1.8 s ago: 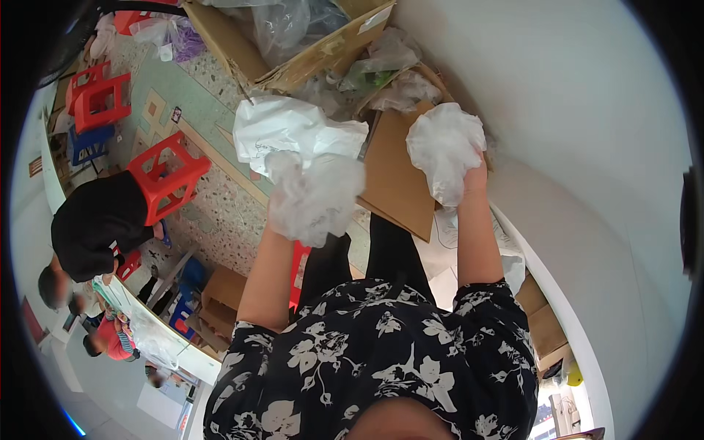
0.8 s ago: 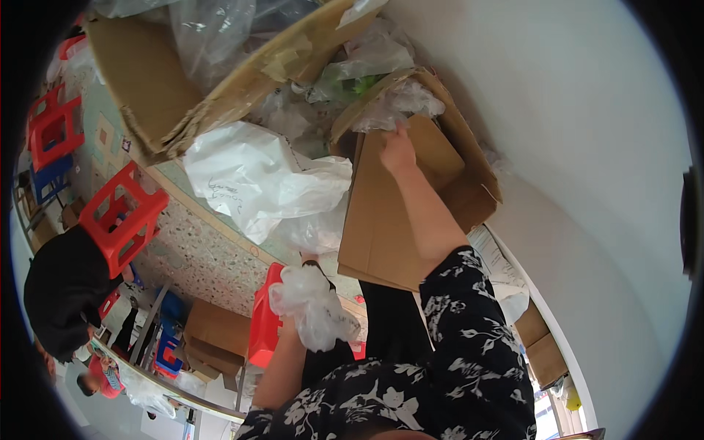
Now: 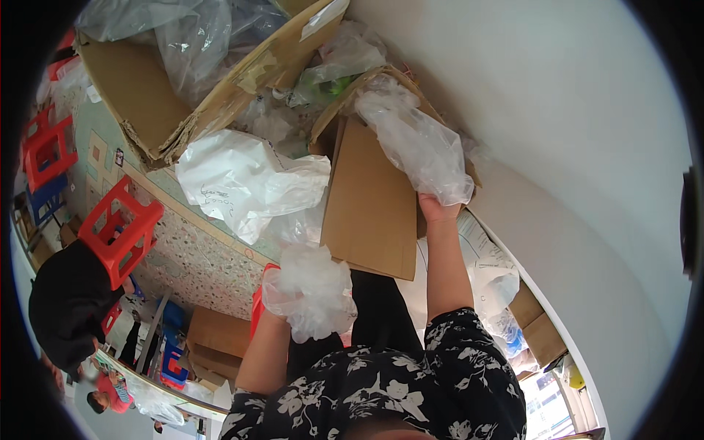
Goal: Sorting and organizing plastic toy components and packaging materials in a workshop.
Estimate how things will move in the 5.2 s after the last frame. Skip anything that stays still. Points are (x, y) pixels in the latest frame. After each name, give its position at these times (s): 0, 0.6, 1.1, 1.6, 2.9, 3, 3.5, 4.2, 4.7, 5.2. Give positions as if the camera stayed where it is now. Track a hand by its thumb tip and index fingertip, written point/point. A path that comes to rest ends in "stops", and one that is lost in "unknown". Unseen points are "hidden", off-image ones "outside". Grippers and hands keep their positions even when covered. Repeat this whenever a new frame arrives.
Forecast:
bundle of crumpled clear plastic bags: (310, 290) (316, 287) (305, 285) (343, 303) (331, 287) (337, 285) (345, 287) (344, 267) (330, 282) (326, 291)
thin clear plastic bag: (420, 146) (307, 225) hidden hidden hidden hidden hidden hidden hidden hidden
long clear plastic bag: hidden (380, 96) (383, 101) (394, 184) (360, 205) (358, 203) (361, 201) (376, 189) (384, 187) (384, 187)
small clear plastic bag with green end: hidden hidden hidden (390, 101) (390, 101) (390, 101) (385, 94) (421, 134) (415, 156) (411, 152)
left hand: (320, 275)/(322, 257) (313, 275)/(321, 261) (296, 276)/(295, 253) (348, 309)/(336, 245) (342, 285)/(335, 258) (335, 285)/(328, 260) (339, 290)/(337, 263) (339, 261)/(330, 236) (339, 270)/(342, 261) (337, 273)/(343, 265)
right hand: (458, 173)/(446, 157) (359, 239)/(351, 233) (408, 112)/(411, 117) (402, 254)/(403, 241) (374, 269)/(375, 269) (385, 235)/(386, 235) (366, 105)/(376, 94) (412, 163)/(412, 165) (431, 184)/(431, 182) (405, 195)/(415, 182)

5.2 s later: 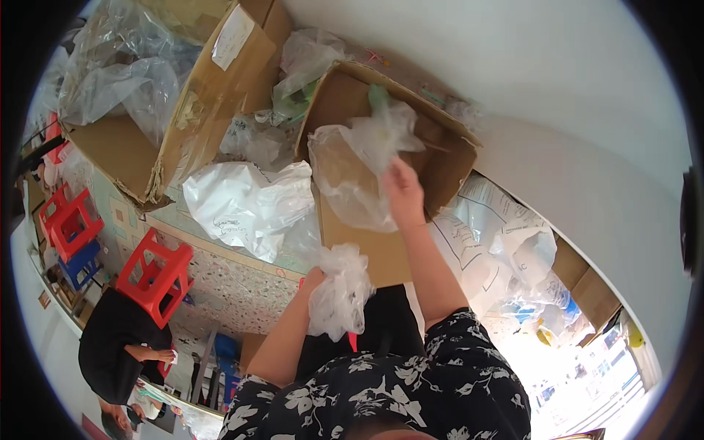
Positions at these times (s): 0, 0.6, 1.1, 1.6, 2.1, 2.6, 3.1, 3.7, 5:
bundle of crumpled clear plastic bags: (339, 291) (319, 274) (284, 336) (355, 365) (470, 382) (481, 374) (513, 353) (533, 347) (510, 326)
small clear plastic bag with green end: (386, 131) (361, 93) (361, 93) hidden hidden hidden hidden hidden hidden
clear plastic bag with black print: hidden hidden (545, 286) (545, 286) (545, 286) (545, 286) (547, 286) (542, 278) (500, 329)
left hand: (347, 272)/(352, 263) (327, 251)/(334, 242) (293, 325)/(301, 314) (368, 360)/(374, 350) (469, 376)/(474, 370) (486, 379)/(487, 369) (558, 312)/(560, 302) (554, 302)/(554, 299) (516, 375)/(517, 372)
right hand: (389, 175)/(396, 159) (403, 264)/(404, 257) (376, 325)/(376, 318) (387, 349)/(387, 341) (473, 396)/(477, 375) (474, 378)/(479, 367) (514, 356)/(513, 348) (535, 349)/(535, 341) (500, 335)/(502, 332)

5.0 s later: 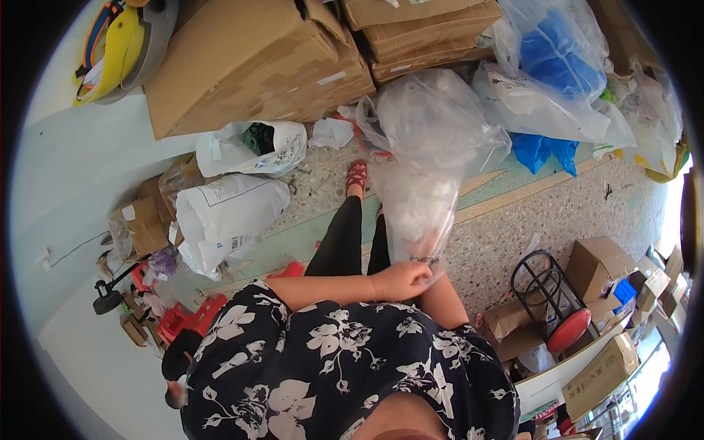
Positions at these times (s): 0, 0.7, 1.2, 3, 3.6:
bundle of crumpled clear plastic bags: (421, 203) (342, 234) (312, 255) outside outside
clear plastic bag with black print: (418, 218) (364, 236) (339, 249) outside outside
left hand: (424, 287)/(429, 280) (335, 260)/(331, 256) (310, 278)/(311, 277) (288, 259)/(285, 256) (286, 267)/(285, 264)
right hand: (404, 228)/(411, 221) (385, 239)/(388, 237) (352, 250)/(357, 236) (197, 55)/(164, 23) (211, 20)/(185, 9)

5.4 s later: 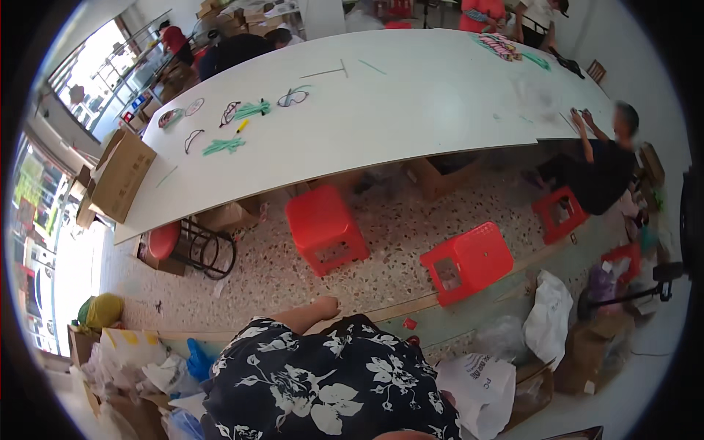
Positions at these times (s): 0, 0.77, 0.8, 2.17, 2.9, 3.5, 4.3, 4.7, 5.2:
large translucent bag of plastic parts: (532, 97) (532, 97) (532, 97) (532, 97) (537, 97) (529, 104) (554, 76) (550, 86) (536, 92)
white handwritten paper note: hidden hidden hidden (585, 114) (585, 114) (585, 114) (585, 114) (585, 114) (554, 145)
left hand: (332, 313)/(331, 310) (337, 294)/(334, 291) (337, 285)/(334, 284) (418, 139)/(418, 141) (465, 136)/(463, 138) (523, 94)/(515, 96) (546, 50)/(543, 52) (541, 71)/(534, 68) (527, 67)/(520, 65)
right hand: (435, 395)/(439, 393) (458, 281)/(459, 281) (456, 272)/(457, 272) (473, 138)/(472, 135) (543, 99)/(544, 96) (546, 98)/(550, 101) (556, 52)/(551, 45) (556, 71)/(557, 62) (569, 144)/(576, 147)

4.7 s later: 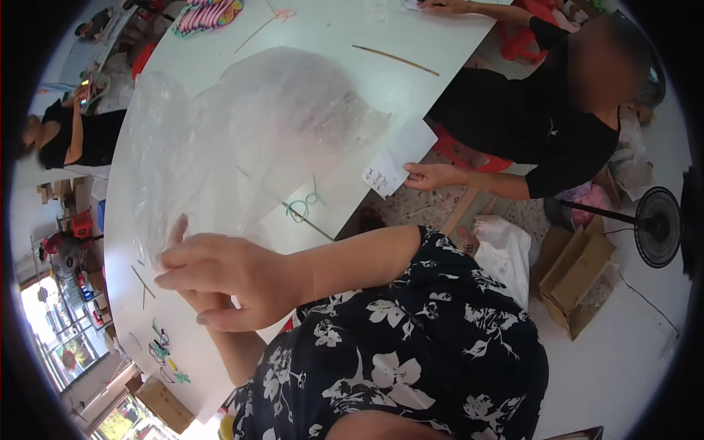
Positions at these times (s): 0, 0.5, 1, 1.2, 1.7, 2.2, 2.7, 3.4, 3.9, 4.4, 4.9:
white handwritten paper note: (398, 158) (387, 172) (383, 172) (375, 157) (308, 184) (240, 237) (253, 235) (254, 239) (252, 237) (264, 218) (309, 174)
left hand: (200, 248)/(189, 224) (183, 257)/(177, 242) (193, 260)/(187, 245) (197, 260)/(190, 246) (214, 277)/(210, 269) (141, 438)/(125, 425) outside outside outside outside outside
right hand: (208, 315)/(171, 283) (421, 148)/(445, 126) (407, 153)/(406, 144) (407, 144)/(410, 135) (360, 167)/(359, 149) (282, 203)/(280, 187) (296, 198)/(293, 182) (294, 196)/(293, 181) (295, 192)/(293, 178) (314, 180)/(313, 167) (363, 153)/(365, 139)

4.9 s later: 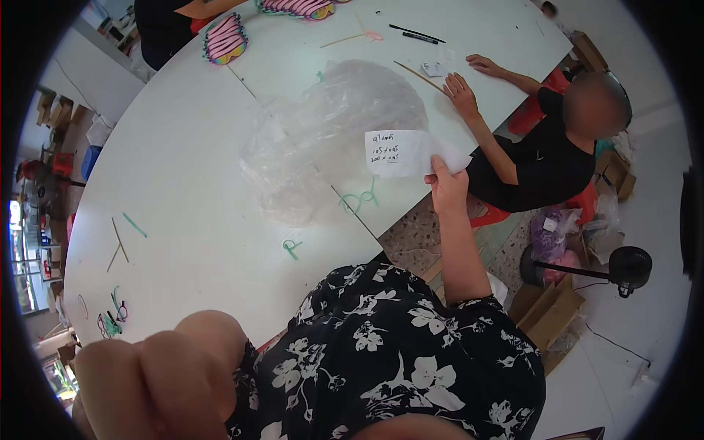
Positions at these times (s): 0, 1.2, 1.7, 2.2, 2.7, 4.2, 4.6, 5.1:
white handwritten paper note: (411, 154) (450, 148) (485, 94) stops
right hand: (436, 158)/(437, 150) (460, 159)/(462, 156) (404, 182)/(403, 186) (369, 212)/(371, 212) stops

